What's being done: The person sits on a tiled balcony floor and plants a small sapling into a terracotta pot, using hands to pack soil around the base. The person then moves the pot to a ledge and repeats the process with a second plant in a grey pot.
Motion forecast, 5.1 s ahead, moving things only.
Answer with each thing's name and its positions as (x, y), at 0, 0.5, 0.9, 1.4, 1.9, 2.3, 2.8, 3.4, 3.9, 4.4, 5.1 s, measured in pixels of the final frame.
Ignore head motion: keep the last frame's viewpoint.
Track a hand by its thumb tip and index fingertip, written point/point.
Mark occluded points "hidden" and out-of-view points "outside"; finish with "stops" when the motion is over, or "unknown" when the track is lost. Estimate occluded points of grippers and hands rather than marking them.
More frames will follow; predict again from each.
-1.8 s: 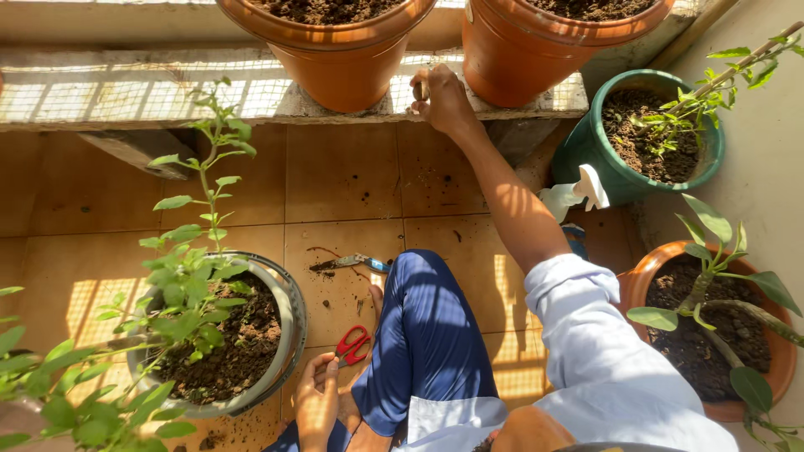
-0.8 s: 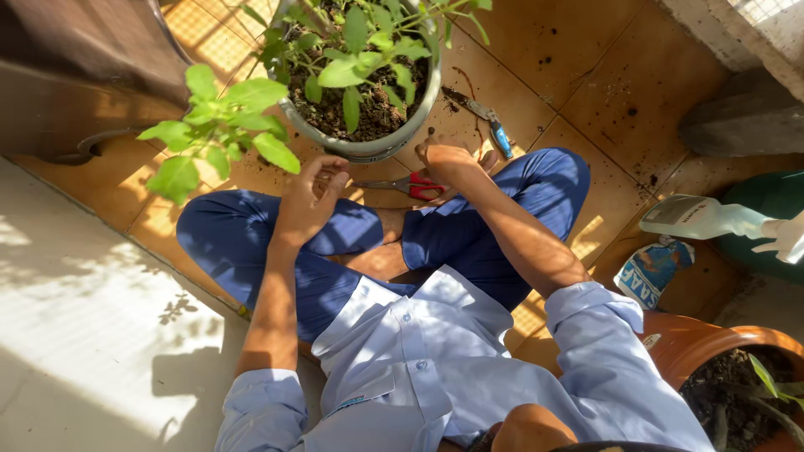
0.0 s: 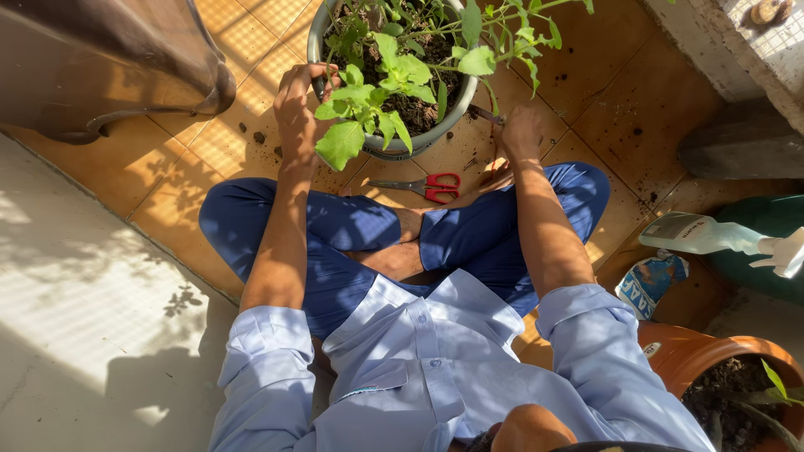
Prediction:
grey pot with leafy plant: (393, 70) (399, 68) (391, 61) (406, 58) (406, 61) (405, 60) (408, 61) (404, 61) (402, 62) (396, 63) (391, 59)
blue-handled metal digging tool: (500, 123) (548, 111) (527, 69) (483, 61) hidden hidden hidden hidden hidden hidden hidden
left hand: (339, 82)/(328, 65) (410, 99)/(415, 93) (388, 111)/(383, 106) (428, 128)/(419, 71) (432, 122)/(420, 81) (428, 115)/(416, 70) (407, 123)/(408, 93) (419, 113)/(407, 75) (423, 116)/(410, 77) (424, 118)/(412, 81) (421, 117)/(402, 83)
right hand: (500, 124)/(513, 121) (550, 114)/(556, 120) (536, 76)/(536, 56) (471, 86)/(465, 57) (478, 91)/(474, 55) (490, 106)/(486, 61) (482, 112)/(476, 69) (501, 52)/(495, 21) (471, 67)/(471, 40) (464, 79)/(467, 52) (466, 81)/(466, 50)

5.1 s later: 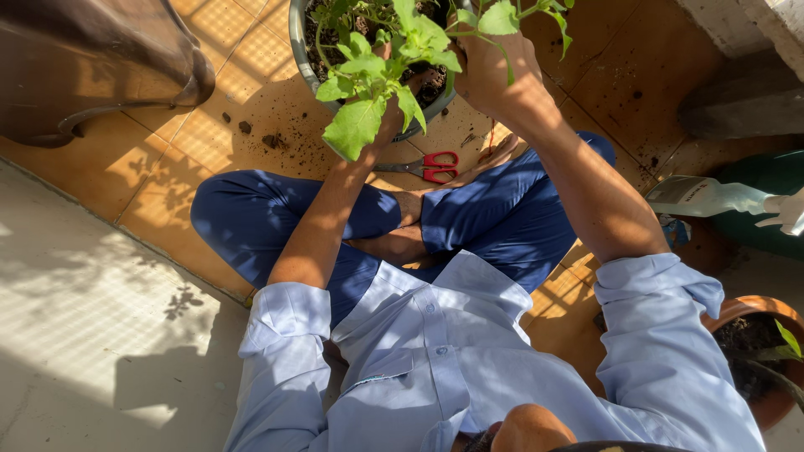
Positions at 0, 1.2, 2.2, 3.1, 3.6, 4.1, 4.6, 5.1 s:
blue-handled metal digging tool: hidden (395, 93) (483, 67) hidden hidden hidden (444, 62) (384, 43)
left hand: (412, 108)/(389, 73) (349, 87)/(347, 69) (328, 91)/(351, 67) (273, 75)/(301, 26) (287, 24)/(323, 9) (270, 14)/outside (261, 24)/(324, 10) (279, 12)/(320, 20)
right hand: (456, 68)/(454, 34) (381, 96)/(370, 70) (434, 77)/(427, 60) (410, 89)/(417, 69) (342, 74)/(328, 68) (411, 71)/(384, 59) (383, 95)/(395, 80) (341, 61)/(322, 50)

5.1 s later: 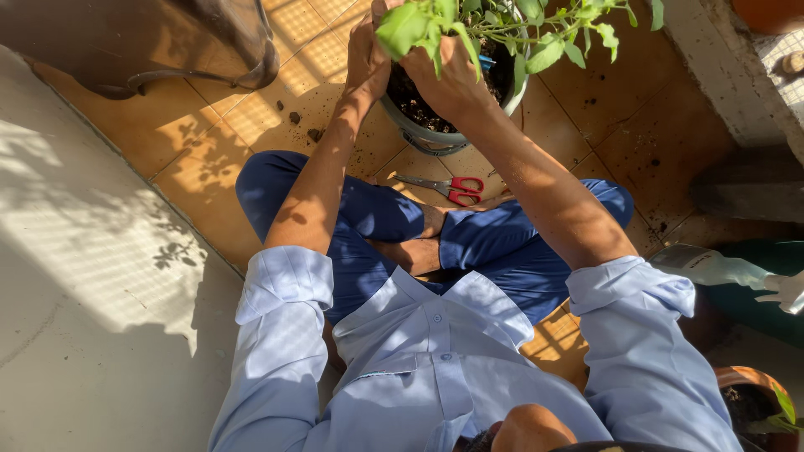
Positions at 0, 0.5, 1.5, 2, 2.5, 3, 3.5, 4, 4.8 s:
blue-handled metal digging tool: (459, 55) (460, 62) (464, 77) (472, 103) hidden hidden hidden (485, 98) (503, 98)
left hand: (375, 7)/(401, 24) (371, 23)/(412, 19) (344, 61)/(391, 10) (346, 25)/(396, 15) (344, 32)/(379, 14) (343, 30)/(380, 13) (354, 31)/(385, 20) (455, 110)/(467, 86) (419, 77)/(417, 72)
right hand: (415, 63)/(401, 49) (474, 85)/(446, 67) (426, 51)/(413, 38) (431, 90)/(423, 72) (411, 51)/(401, 36) (433, 72)/(429, 65) (423, 84)/(418, 80) (480, 97)/(481, 93) (496, 97)/(504, 89)

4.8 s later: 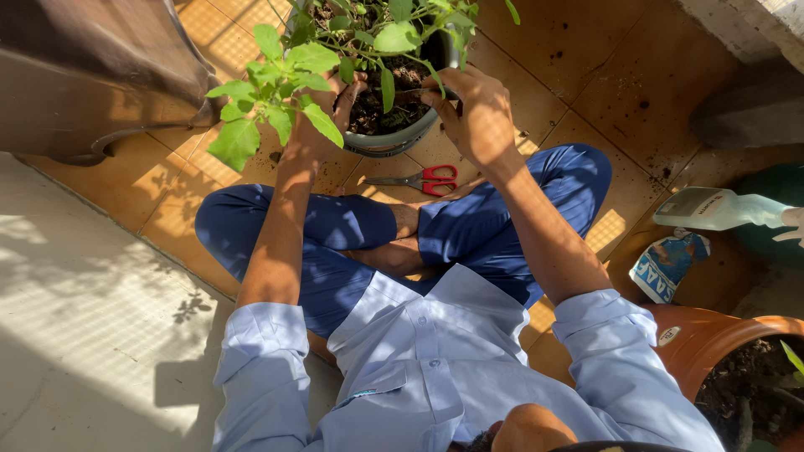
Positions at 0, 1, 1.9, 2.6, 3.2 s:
grey pot with leafy plant: (376, 69) (375, 59) (359, 42) (350, 40) (350, 40)
blue-handled metal digging tool: (433, 94) hidden (456, 87) (451, 29) (443, 31)
left hand: (356, 88)/(356, 83) (330, 111)/(299, 112) (288, 29)/(276, 16) outside (276, 22)/(351, 2)
right hand: (425, 94)/(433, 84) (486, 6)/(484, 10) (459, 81)/(467, 86) (452, 14)/(463, 13) (396, 42)/(399, 45)

